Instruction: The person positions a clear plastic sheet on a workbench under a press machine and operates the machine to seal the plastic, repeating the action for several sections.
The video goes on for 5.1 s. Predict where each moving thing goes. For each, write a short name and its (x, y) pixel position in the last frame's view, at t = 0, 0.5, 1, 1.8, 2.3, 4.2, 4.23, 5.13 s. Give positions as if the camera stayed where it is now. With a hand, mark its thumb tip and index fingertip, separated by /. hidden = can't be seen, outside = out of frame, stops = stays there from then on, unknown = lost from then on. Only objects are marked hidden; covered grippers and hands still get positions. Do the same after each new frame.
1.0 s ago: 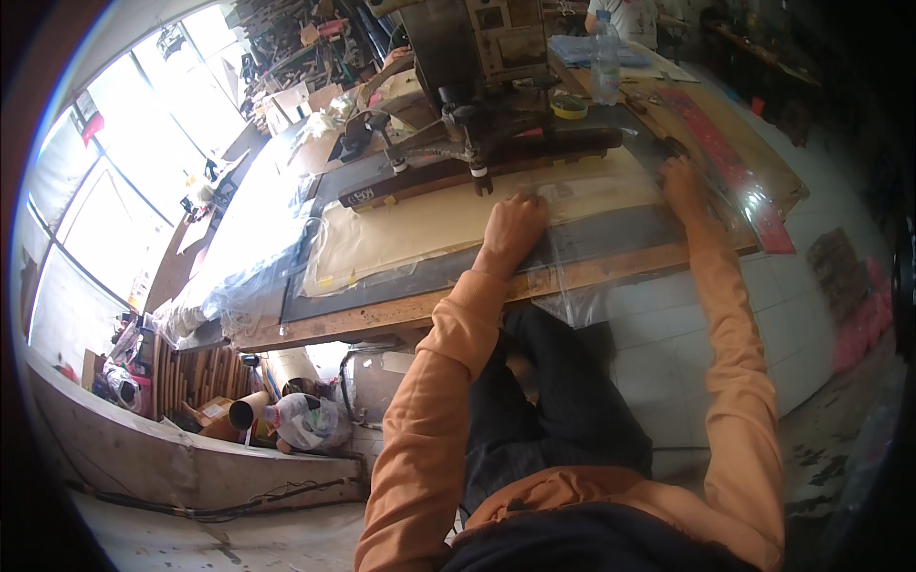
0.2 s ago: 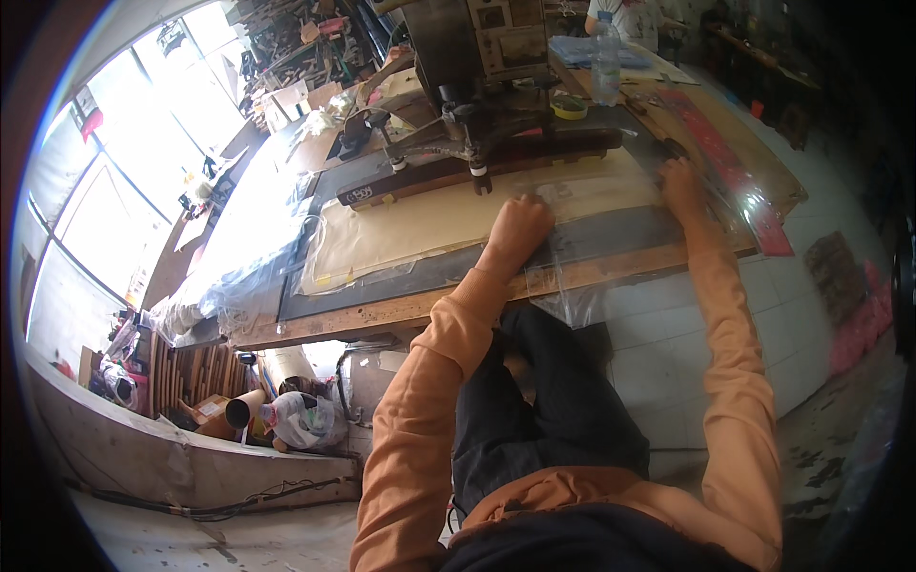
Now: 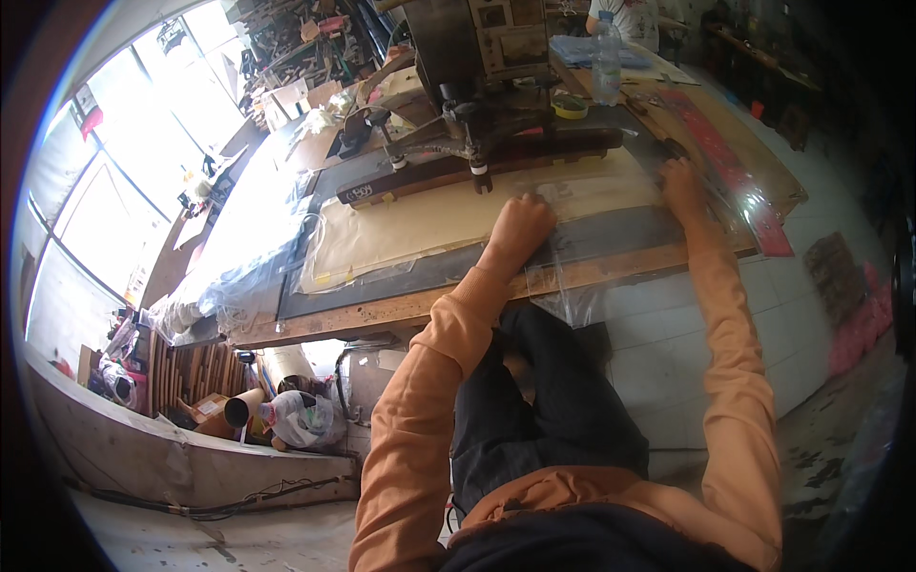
clear plastic sheet: (611, 236) (612, 236) (615, 235) (616, 240) (613, 240) (537, 218) (536, 219) (531, 212)
left hand: (535, 218)/(534, 216) (536, 218)/(535, 215) (537, 217)/(536, 213) (535, 217)/(537, 207) (531, 214)/(533, 201) (449, 173)/(452, 174) (448, 172)/(452, 175) (446, 180)/(446, 183)
right hand: (666, 178)/(659, 172) (667, 178)/(660, 172) (669, 178)/(660, 171) (671, 180)/(665, 178) (663, 181)/(654, 172) (677, 179)/(668, 155) (675, 179)/(667, 155) (658, 186)/(648, 162)

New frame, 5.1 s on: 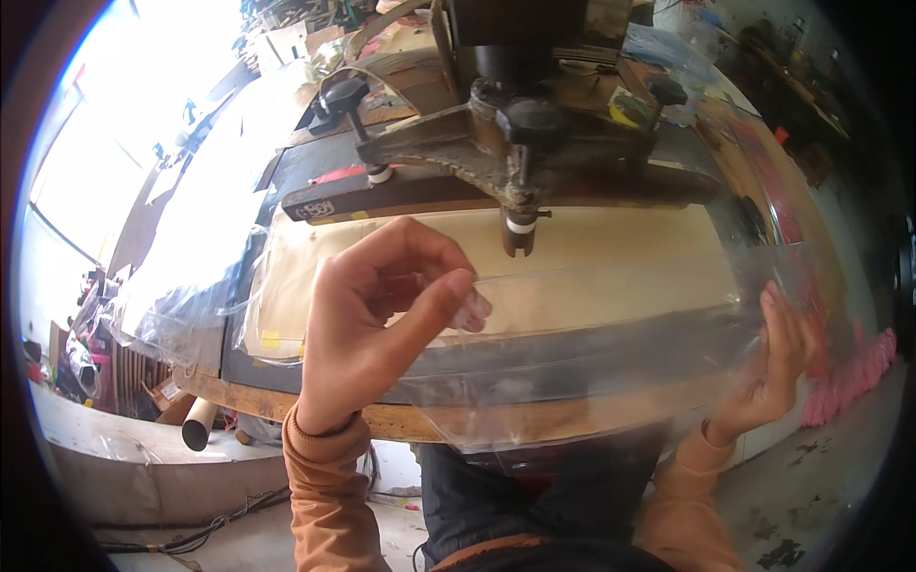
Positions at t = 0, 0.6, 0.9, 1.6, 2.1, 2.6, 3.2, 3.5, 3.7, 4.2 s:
clear plastic sheet: (601, 357) (597, 353) (590, 351) (583, 377) (559, 440) (128, 446) (335, 409) (336, 397) (345, 389) (368, 389)
left hand: (465, 278)/(462, 276) (444, 258)/(442, 258) (415, 242)/(417, 248) (388, 264)/(379, 241) (397, 506)/(390, 451) (144, 556)/(115, 527) (436, 479)/(434, 442) (445, 473)/(456, 441) (467, 472)/(484, 443) (484, 474)/(494, 439)
right hand: (763, 327)/(768, 291) (758, 341)/(759, 304) (737, 351)/(736, 320) (695, 378)/(690, 347) (631, 427)/(637, 396) (763, 284)/(775, 264) (776, 272)/(779, 259) (783, 268)/(785, 256) (785, 267)/(786, 253) (727, 302)/(732, 275)

